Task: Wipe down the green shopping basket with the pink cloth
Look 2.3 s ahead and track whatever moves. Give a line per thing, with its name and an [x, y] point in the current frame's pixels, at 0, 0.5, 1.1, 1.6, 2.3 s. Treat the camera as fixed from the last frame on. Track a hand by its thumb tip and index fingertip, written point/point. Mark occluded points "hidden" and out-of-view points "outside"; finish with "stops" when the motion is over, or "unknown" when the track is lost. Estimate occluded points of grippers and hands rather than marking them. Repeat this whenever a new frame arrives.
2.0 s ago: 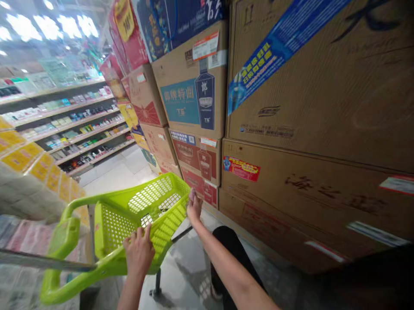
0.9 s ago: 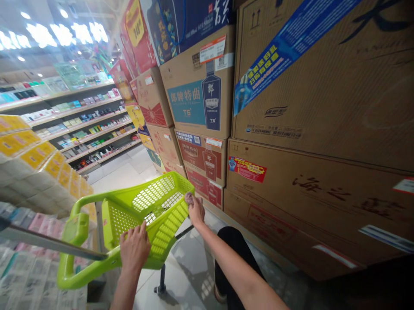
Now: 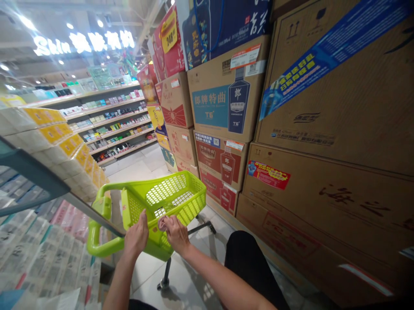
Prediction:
pink cloth: [162, 224] [174, 219] [174, 219] [206, 191] [168, 224]
right hand: [172, 226]/[166, 218] [172, 223]/[169, 219] [178, 217]/[175, 215] [205, 192]/[207, 189] [173, 223]/[168, 219]

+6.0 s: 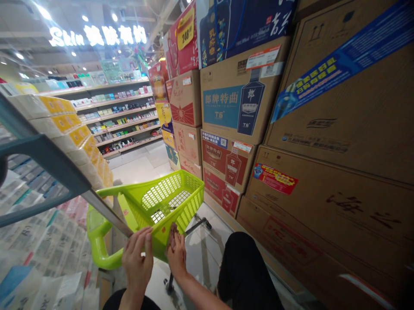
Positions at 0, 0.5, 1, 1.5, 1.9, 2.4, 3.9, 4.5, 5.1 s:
green shopping basket cart: [149, 214] [149, 215] [149, 215] [148, 213] [148, 212] [148, 210] [134, 220] [133, 224] [133, 223]
pink cloth: [173, 232] [168, 233] [175, 215] [169, 211] [165, 213] [154, 229] hidden [183, 221] [177, 217]
left hand: [148, 237]/[149, 231] [130, 237]/[129, 238] [138, 241]/[136, 249] [142, 238]/[142, 245] [143, 240]/[143, 237] [125, 239]/[128, 233] [155, 239]/[157, 240] [157, 240]/[154, 237] [151, 237]/[151, 231]
right hand: [174, 250]/[173, 232] [168, 245]/[169, 227] [181, 229]/[176, 212] [175, 224]/[167, 211] [174, 222]/[166, 211] [156, 251]/[157, 226] unknown

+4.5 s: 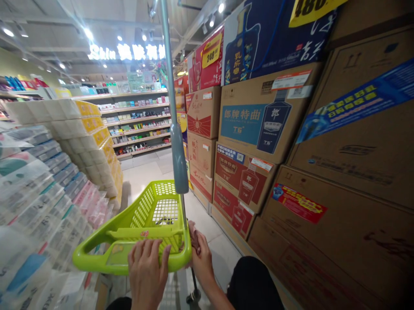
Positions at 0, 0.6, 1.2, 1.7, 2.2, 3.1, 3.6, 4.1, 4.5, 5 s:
green shopping basket cart: [146, 228] [145, 227] [140, 235] [139, 239] [141, 235] [146, 229] [143, 230] [141, 236] [144, 224] [147, 218]
pink cloth: [192, 232] [189, 228] [177, 251] [175, 241] [169, 239] [163, 248] [178, 232] [175, 233] [175, 231] [183, 215]
left hand: [168, 249]/[165, 246] [162, 245]/[162, 238] [146, 244]/[144, 241] [156, 250]/[152, 237] unknown
right hand: [194, 247]/[194, 232] [199, 246]/[186, 229] [191, 257]/[177, 241] [187, 254]/[174, 240] [184, 251]/[171, 234] [176, 261]/[163, 244] [193, 248]/[180, 228] [184, 247]/[172, 232] [183, 244]/[172, 233] [190, 228]/[181, 218]

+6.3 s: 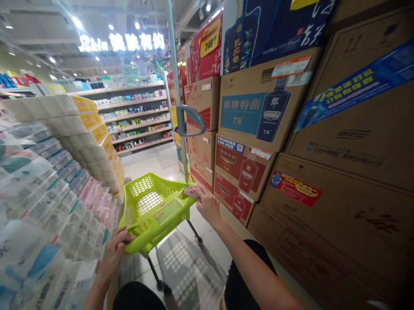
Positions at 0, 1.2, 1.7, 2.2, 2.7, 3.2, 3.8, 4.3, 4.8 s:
green shopping basket cart: [155, 209] [164, 197] [162, 204] [161, 206] [161, 206] [158, 209] [153, 217] [146, 214] [146, 214]
pink cloth: [192, 192] hidden hidden hidden [196, 220] [193, 228] [197, 231] [220, 249] [199, 289]
left hand: [124, 243]/[131, 247] [171, 230]/[161, 208] [165, 234]/[154, 213] [166, 233]/[156, 213] [164, 236]/[154, 214] [151, 200]/[147, 207] [155, 194]/[152, 197] [152, 237]/[157, 227] [194, 302]/[196, 288]

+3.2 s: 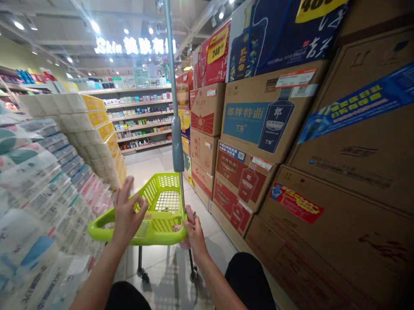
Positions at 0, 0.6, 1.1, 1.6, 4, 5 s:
green shopping basket cart: [149, 211] [141, 218] [135, 215] [135, 215] [135, 215] [148, 203]
pink cloth: [185, 232] [189, 236] [211, 257] [184, 296] [184, 215] [193, 175]
left hand: [145, 200]/[140, 208] [150, 195]/[147, 198] [142, 238]/[148, 228] [178, 309]/[181, 295] unknown
right hand: [184, 220]/[188, 213] [184, 221]/[189, 212] [210, 251]/[208, 244] [184, 288]/[179, 277] [185, 221]/[184, 210] [191, 213]/[204, 202]

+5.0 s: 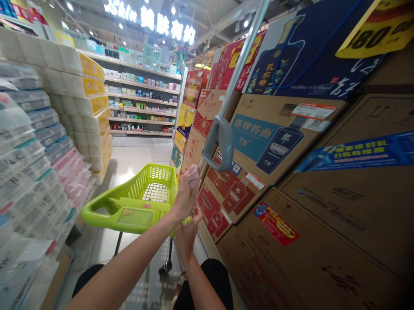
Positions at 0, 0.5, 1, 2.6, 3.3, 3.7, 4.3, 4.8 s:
pink cloth: [192, 178] [188, 180] [183, 199] [171, 194] [166, 214] [154, 221] [158, 228] [115, 206]
left hand: [197, 188]/[193, 176] [193, 187]/[191, 175] [187, 193]/[189, 187] [167, 200]/[168, 190] [156, 220]/[163, 209] [144, 231]/[154, 216] [143, 233]/[152, 218] [122, 223]/[119, 209]
right hand: [180, 216]/[195, 206] [181, 219]/[191, 211] [180, 221]/[190, 213] [177, 156]/[179, 160] [159, 230]/[178, 215] unknown

